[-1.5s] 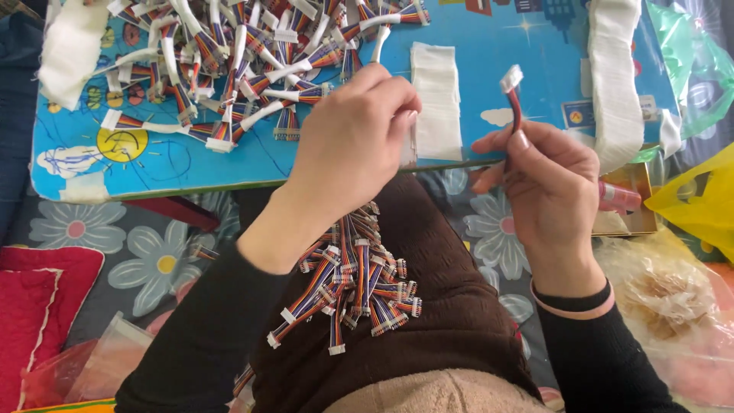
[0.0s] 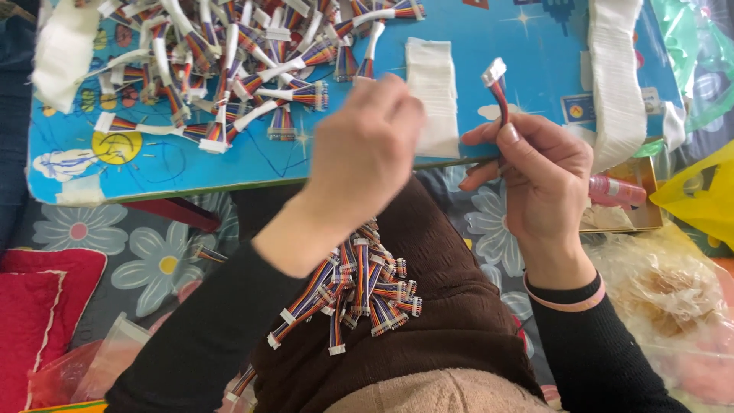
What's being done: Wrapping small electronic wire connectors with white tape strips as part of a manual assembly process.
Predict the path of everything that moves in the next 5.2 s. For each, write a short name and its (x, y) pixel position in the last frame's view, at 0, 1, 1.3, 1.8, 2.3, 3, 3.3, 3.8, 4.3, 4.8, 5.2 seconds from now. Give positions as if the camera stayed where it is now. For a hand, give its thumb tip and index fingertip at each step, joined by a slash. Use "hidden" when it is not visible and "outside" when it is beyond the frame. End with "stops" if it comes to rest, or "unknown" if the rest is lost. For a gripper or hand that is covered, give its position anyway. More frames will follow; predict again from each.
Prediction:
multicolored wire connector: (505, 117) (428, 183) (416, 185) (411, 214) (411, 240) (387, 238) (397, 231) hidden hidden hidden hidden
multicolored wire connector: hidden hidden hidden hidden hidden hidden hidden hidden (369, 244) (436, 199) (502, 126)
white tape piece: hidden (419, 215) (408, 197) (402, 199) (410, 233) (387, 238) (399, 231) hidden hidden hidden hidden
left hand: (422, 122)/(409, 127) (425, 213)/(424, 224) (421, 191)/(395, 227) (389, 207)/(393, 239) (404, 258)/(403, 248) (384, 230)/(367, 238) (391, 225)/(373, 223) (264, 101)/(234, 68) (366, 248)/(369, 260) (399, 198)/(409, 184) (401, 102)/(400, 106)
right hand: (502, 128)/(485, 126) (431, 191)/(422, 184) (433, 211)/(416, 189) (424, 226)/(432, 217) (413, 246)/(409, 228) (402, 233)/(392, 229) (416, 221)/(403, 221) (347, 281)/(379, 259) (371, 258)/(369, 259) (441, 225)/(435, 232) (500, 140)/(485, 142)

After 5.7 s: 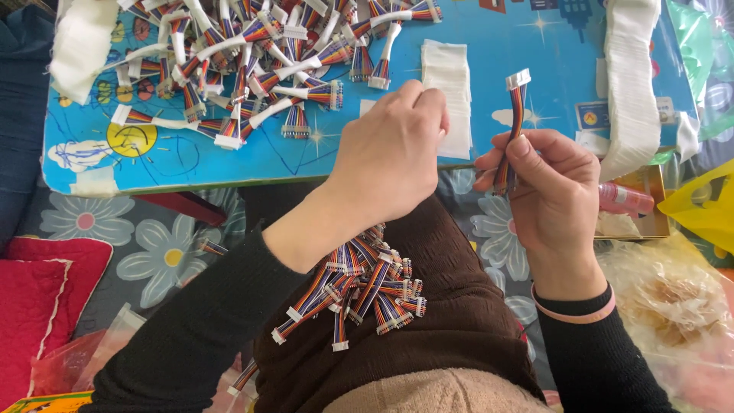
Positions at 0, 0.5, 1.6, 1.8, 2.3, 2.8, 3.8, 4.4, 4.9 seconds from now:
multicolored wire connector: (515, 130) (514, 133) (456, 175) (426, 199) (409, 194) (404, 242) (414, 233) (416, 238) (272, 95)
white tape piece: hidden hidden (405, 216) (416, 228) (408, 210) (403, 220) (414, 233) (421, 239) (272, 95)
left hand: (420, 127)/(429, 128) (442, 119)/(432, 114) (401, 224)/(405, 221) (429, 223)/(413, 237) (416, 202)/(406, 226) (401, 265)/(416, 238) (397, 229)/(396, 231) (414, 236)/(378, 241) (297, 92)/(291, 116)
right hand: (513, 142)/(500, 142) (513, 144)/(500, 146) (457, 191)/(439, 190) (434, 209)/(422, 201) (429, 221)/(425, 206) (415, 250)/(422, 243) (423, 230)/(417, 233) (416, 246)/(417, 232) (375, 264)/(366, 248)

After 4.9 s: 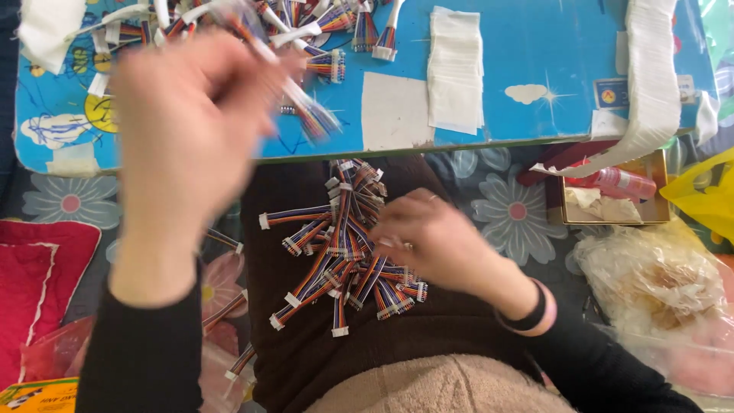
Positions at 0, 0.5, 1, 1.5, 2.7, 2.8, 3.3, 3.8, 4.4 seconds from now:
multicolored wire connector: (273, 67) (256, 35) stops
multicolored wire connector: hidden (381, 261) (415, 232) (414, 234) (530, 115) (525, 113) (525, 114) (544, 118) (522, 143)
stack of white tape strips: (455, 70) (455, 70) (455, 70) (455, 70) (455, 70) (455, 70) (455, 70) (452, 56) (466, 59)
white tape piece: (273, 67) (256, 35) stops
white tape piece: hidden hidden hidden hidden hidden hidden hidden (459, 131) (474, 178)
left hand: (304, 62)/(295, 90) (395, 236)/(390, 208) (416, 208)/(423, 186) (424, 239)/(430, 230) (440, 79)/(433, 82) (442, 78)/(427, 73) (448, 93)/(432, 80) (456, 156)/(455, 149) (481, 180)/(458, 161)
right hand: (380, 251)/(370, 234) (402, 243)/(402, 236) (428, 216)/(413, 215) (423, 244)/(414, 259) (529, 122)/(510, 128) (527, 121)/(507, 129) (527, 123)/(508, 128) (543, 130)/(526, 131) (528, 159)/(509, 159)

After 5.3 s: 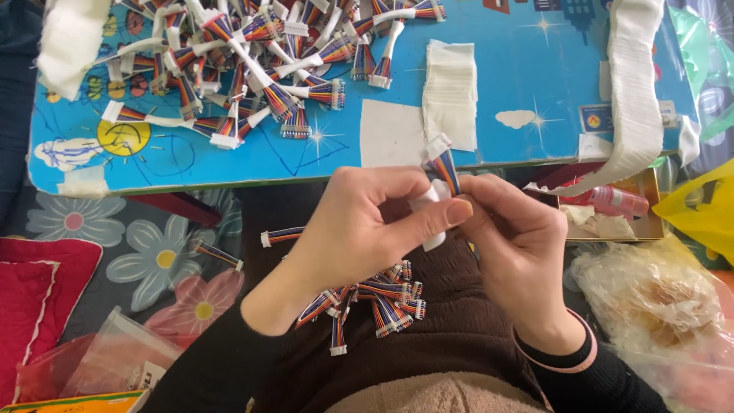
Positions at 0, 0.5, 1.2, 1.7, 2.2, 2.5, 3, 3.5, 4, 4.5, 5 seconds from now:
multicolored wire connector: (454, 189) (458, 179) (442, 182) (434, 201) (414, 239) (422, 244) (427, 244) (422, 239) (422, 250) (420, 226) hidden
white tape piece: (431, 216) (400, 168) (433, 195) (431, 200) (417, 218) (425, 232) (427, 244) (422, 239) (423, 250) (430, 223) hidden
left hand: (462, 214)/(428, 240) (430, 191)/(397, 211) (447, 190)/(410, 227) (412, 186)/(391, 229) (419, 256)/(431, 251) (418, 256)/(396, 264) (417, 263)/(414, 252) (411, 225)/(402, 232) (431, 255)/(388, 253) (430, 245)/(435, 222) (232, 27)/(226, 11)
right hand: (456, 201)/(448, 188) (462, 193)/(453, 178) (464, 207)/(442, 189) (457, 220)/(459, 212) (431, 250)/(440, 249) (430, 252)/(447, 249) (437, 242)/(433, 241) (424, 245)/(423, 231) (441, 237)/(422, 236) (437, 229)/(426, 239) (469, 43)/(474, 45)

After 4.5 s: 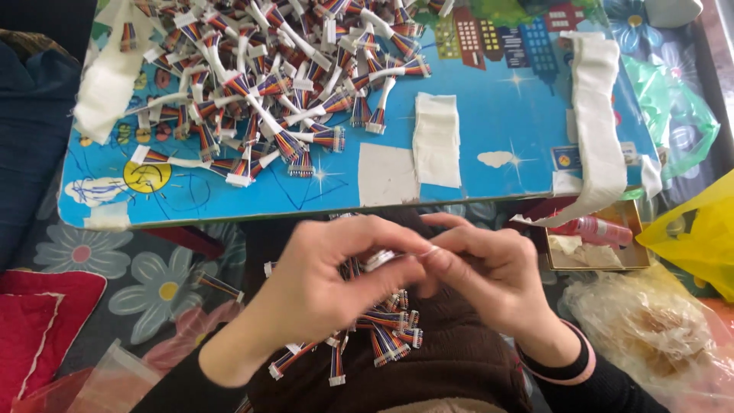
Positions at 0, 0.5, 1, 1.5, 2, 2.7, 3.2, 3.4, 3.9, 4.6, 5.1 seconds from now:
multicolored wire connector: hidden hidden hidden hidden hidden (343, 275) (384, 284) (365, 308) (372, 302) (486, 228) (483, 223)
stack of white tape strips: (437, 140) (438, 139) (481, 166) (412, 205) (410, 203) (417, 204) (417, 204) (417, 204) (417, 204) (425, 194) (421, 187)
left hand: (421, 271)/(425, 251) (255, 90)/(251, 78) (430, 213)/(430, 195) (408, 240)/(398, 264) (346, 262)/(341, 275) (335, 277)/(333, 275) (360, 334)/(367, 321) (359, 301)/(365, 265) (366, 291)/(375, 272) (441, 220)/(436, 222) (445, 214)/(434, 219)
right hand: (428, 257)/(419, 267) (454, 96)/(458, 98) (523, 118)/(534, 117) (423, 164)/(404, 161) (452, 169)/(420, 176) (353, 322)/(353, 322) (385, 276)/(373, 286) (372, 308)/(367, 331) (377, 307)/(358, 327) (488, 246)/(474, 248) (491, 238)/(476, 239)

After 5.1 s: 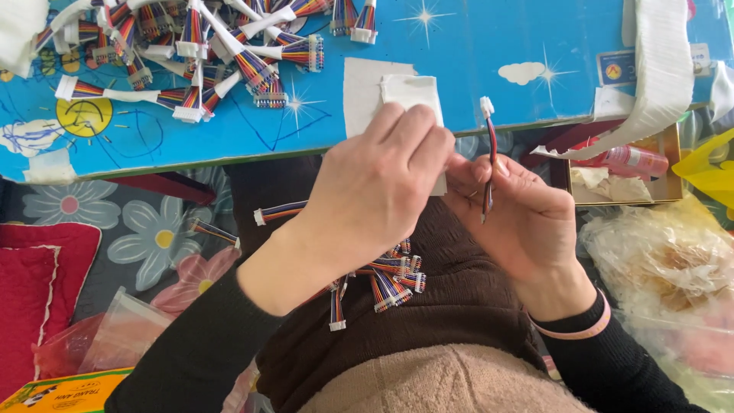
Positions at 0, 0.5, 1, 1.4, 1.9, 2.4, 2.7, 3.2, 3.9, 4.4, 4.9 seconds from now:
multicolored wire connector: (492, 158) (491, 158) (491, 156) (493, 155) (493, 152) (490, 154) (509, 196) (504, 223) (488, 206) (477, 228) (439, 253)
stack of white tape strips: (415, 115) (420, 119) (422, 123) (416, 113) (417, 117) (413, 134) stops
white tape piece: hidden hidden hidden hidden hidden (391, 224) (408, 214) (409, 224) (402, 234) (412, 253) (401, 263)
left hand: (445, 149)/(431, 156) (441, 151)/(435, 154) (431, 160)/(429, 155) (427, 181)/(435, 168) (456, 160)/(446, 162) (358, 241)/(369, 225) (365, 229)/(380, 201) (368, 241)/(385, 213) (359, 249)/(379, 225) (344, 232)/(355, 205) (382, 246)/(382, 259)
right hand: (501, 177)/(483, 178) (498, 170)/(482, 175) (500, 169)/(483, 172) (498, 169)/(485, 171) (503, 161)/(488, 165) (490, 169)/(476, 170) (476, 223)/(476, 204) (460, 229)/(444, 222) (451, 207)/(444, 191) (424, 235)/(428, 243) (418, 253)/(404, 245)

